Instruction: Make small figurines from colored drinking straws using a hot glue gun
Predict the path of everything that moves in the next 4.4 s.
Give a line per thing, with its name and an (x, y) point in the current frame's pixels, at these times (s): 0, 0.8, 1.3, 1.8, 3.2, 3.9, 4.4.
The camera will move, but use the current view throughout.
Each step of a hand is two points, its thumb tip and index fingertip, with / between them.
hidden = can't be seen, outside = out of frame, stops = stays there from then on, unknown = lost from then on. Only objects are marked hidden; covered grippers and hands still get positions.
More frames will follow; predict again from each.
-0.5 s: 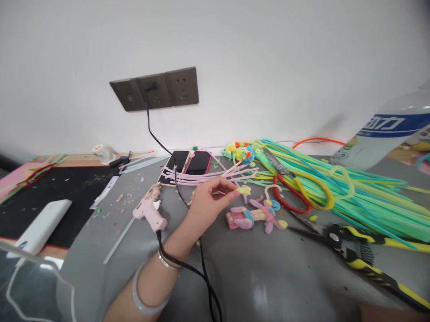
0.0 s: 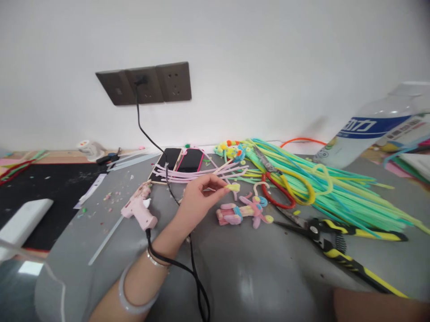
small yellow pipe-cleaner piece: (234, 188) (223, 179) (224, 181) (224, 180) (223, 181) (225, 180) (222, 175)
left hand: (230, 190)/(226, 189) (220, 182)/(217, 181) (220, 183)/(219, 183) (220, 183)/(219, 183) (223, 183)/(220, 183) (223, 182)/(219, 182) (222, 177)/(217, 179)

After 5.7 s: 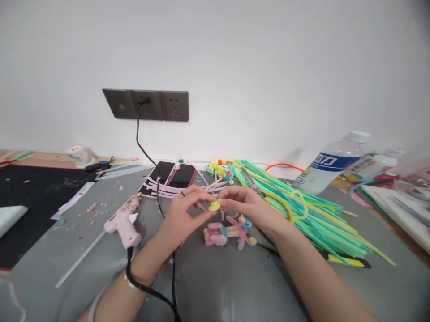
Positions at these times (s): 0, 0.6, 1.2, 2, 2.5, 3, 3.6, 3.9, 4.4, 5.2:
small yellow pipe-cleaner piece: (214, 206) (214, 205) (214, 205) (214, 204) (214, 203) (214, 203) (213, 202) (216, 197) (213, 198) (224, 190)
left hand: (215, 208)/(217, 203) (215, 208)/(217, 203) (214, 207)/(216, 203) (215, 206)/(216, 202) (213, 206)/(216, 201) (213, 206)/(215, 201) (212, 205)/(216, 198) (212, 204)/(211, 197) (209, 199)/(209, 200) (225, 257)/(216, 227)
right hand: (217, 203)/(219, 205) (217, 202)/(217, 205) (217, 202)/(218, 205) (218, 200)/(218, 203) (218, 200)/(218, 202) (218, 200)/(218, 202) (217, 199)/(218, 202) (220, 195)/(222, 197) (217, 198)/(218, 201) (228, 192)/(230, 195)

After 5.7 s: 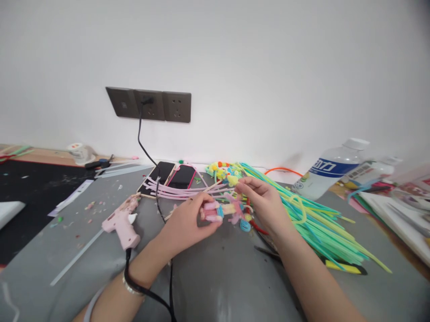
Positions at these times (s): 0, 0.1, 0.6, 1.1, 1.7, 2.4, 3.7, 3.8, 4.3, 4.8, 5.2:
small yellow pipe-cleaner piece: (232, 181) (237, 176) (210, 192) (207, 196) (206, 197) (212, 235) stops
pink pipe-cleaner figurine: (225, 210) (219, 203) (210, 192) (207, 193) (206, 194) (205, 186) (201, 195) (201, 196) (211, 191) stops
pink hot glue gun: (121, 223) (121, 223) (121, 223) (121, 223) (121, 223) (121, 223) (188, 168) (220, 182) (257, 213) stops
left hand: (214, 221)/(213, 206) (212, 215)/(209, 201) (205, 205)/(196, 195) (205, 204)/(196, 195) (205, 204)/(195, 195) (203, 199)/(191, 189) unknown
right hand: (236, 182)/(236, 187) (240, 180)/(240, 184) (214, 196)/(217, 201) (210, 201)/(214, 205) (212, 201)/(214, 206) (220, 228)/(224, 233) (186, 184)/(182, 198) (228, 200)/(215, 211) (253, 222)/(235, 225) (250, 224)/(233, 228) (251, 223)/(230, 224)

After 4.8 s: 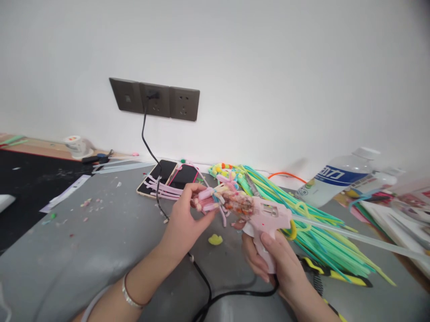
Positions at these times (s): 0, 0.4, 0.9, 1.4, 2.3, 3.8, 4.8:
pink pipe-cleaner figurine: (215, 194) (216, 195) (216, 195) (216, 195) (212, 189) stops
left hand: (215, 208)/(208, 193) (214, 209)/(207, 193) (214, 209)/(207, 192) (213, 209)/(206, 192) (209, 201)/(200, 187) stops
right hand: (260, 231)/(239, 234) (260, 230)/(235, 229) (261, 229)/(243, 236) (261, 228)/(243, 234) (261, 231)/(243, 238) stops

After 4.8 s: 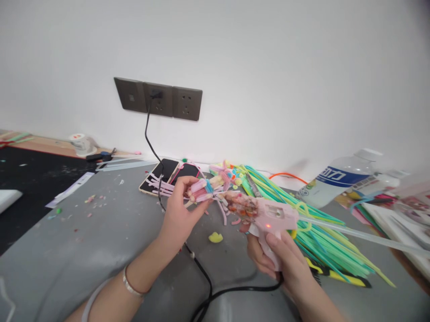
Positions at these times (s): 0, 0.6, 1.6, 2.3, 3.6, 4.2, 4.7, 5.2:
small yellow pipe-cleaner piece: (216, 238) (216, 238) (216, 238) (216, 238) (212, 234) (236, 209) (236, 211) (236, 215)
pink pipe-cleaner figurine: (212, 185) (214, 186) (225, 204) (217, 193) (217, 192) (218, 193) (221, 197) (228, 212)
pink hot glue gun: (269, 220) (267, 221) (111, 193) (108, 224) stops
left hand: (209, 198)/(199, 184) (210, 200)/(201, 185) (220, 210)/(213, 199) (216, 203)/(206, 190) (214, 204)/(206, 189) (214, 205)/(207, 191) (215, 208)/(211, 194) (220, 220)/(219, 202)
right hand: (267, 233)/(247, 237) (264, 233)/(245, 237) (111, 221)/(136, 176) (159, 285)/(160, 286) (211, 235)/(211, 231) (237, 209)/(234, 199) (238, 207)/(236, 205) (239, 209)/(239, 214)

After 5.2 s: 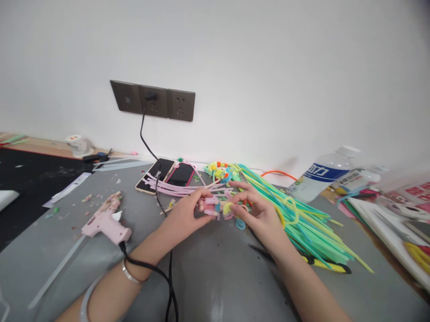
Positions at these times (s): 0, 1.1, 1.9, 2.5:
small yellow pipe-cleaner piece: (226, 208) (222, 216) (221, 216) (215, 202)
pink pipe-cleaner figurine: (220, 207) (219, 212) (219, 213) (216, 196)
right hand: (229, 203)/(230, 208) (224, 209)/(223, 211) (222, 209)/(224, 213) (225, 204)/(225, 204)

